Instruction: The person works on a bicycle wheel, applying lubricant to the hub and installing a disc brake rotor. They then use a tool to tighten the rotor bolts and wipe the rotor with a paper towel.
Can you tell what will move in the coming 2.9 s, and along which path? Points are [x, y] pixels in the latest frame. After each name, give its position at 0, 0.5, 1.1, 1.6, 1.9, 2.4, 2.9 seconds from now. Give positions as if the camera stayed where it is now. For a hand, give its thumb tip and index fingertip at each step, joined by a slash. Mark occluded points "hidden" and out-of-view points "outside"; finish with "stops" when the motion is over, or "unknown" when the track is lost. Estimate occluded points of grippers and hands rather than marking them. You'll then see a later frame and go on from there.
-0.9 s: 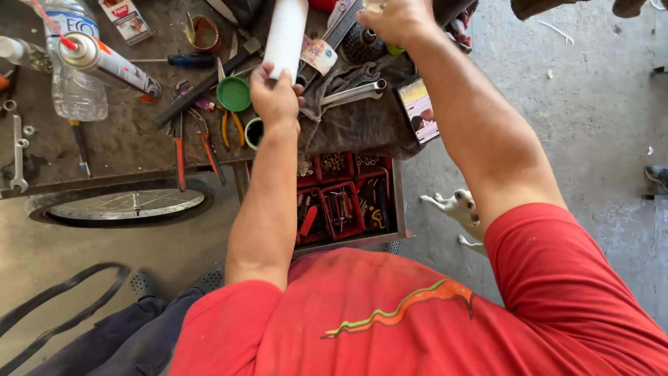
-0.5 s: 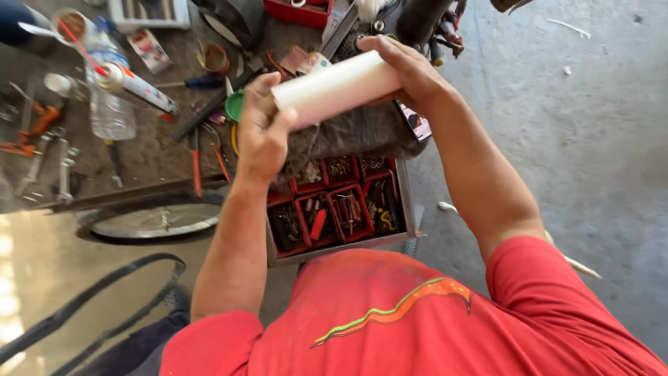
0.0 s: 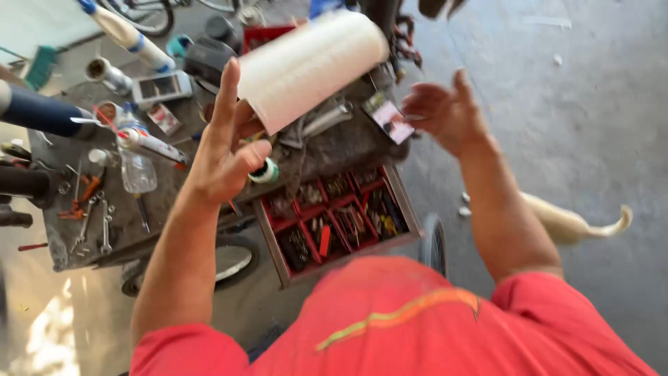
white paper towel roll: [311, 69] [318, 101] [308, 144] [289, 98] [358, 117] hidden hidden
white paper towel sheet: hidden [311, 163] [347, 217] [459, 216] [430, 201] [394, 273] [427, 334]
bicycle wheel with knobby tan-wall tire: [433, 245] [433, 245] [433, 245] [433, 245] [433, 245] [433, 245] [513, 310]
left hand: [263, 137]/[234, 65] [208, 115]/[234, 88] [264, 126]/[236, 103] [286, 122]/[262, 101] [434, 211]/[435, 200] [386, 271]/[386, 279] [423, 348]/[427, 338]
right hand: [460, 68]/[410, 87] [360, 166]/[348, 153] [364, 204]/[364, 204] [439, 239]/[436, 240] [409, 237]/[410, 229] [440, 290]/[457, 276] [536, 344]/[553, 320]

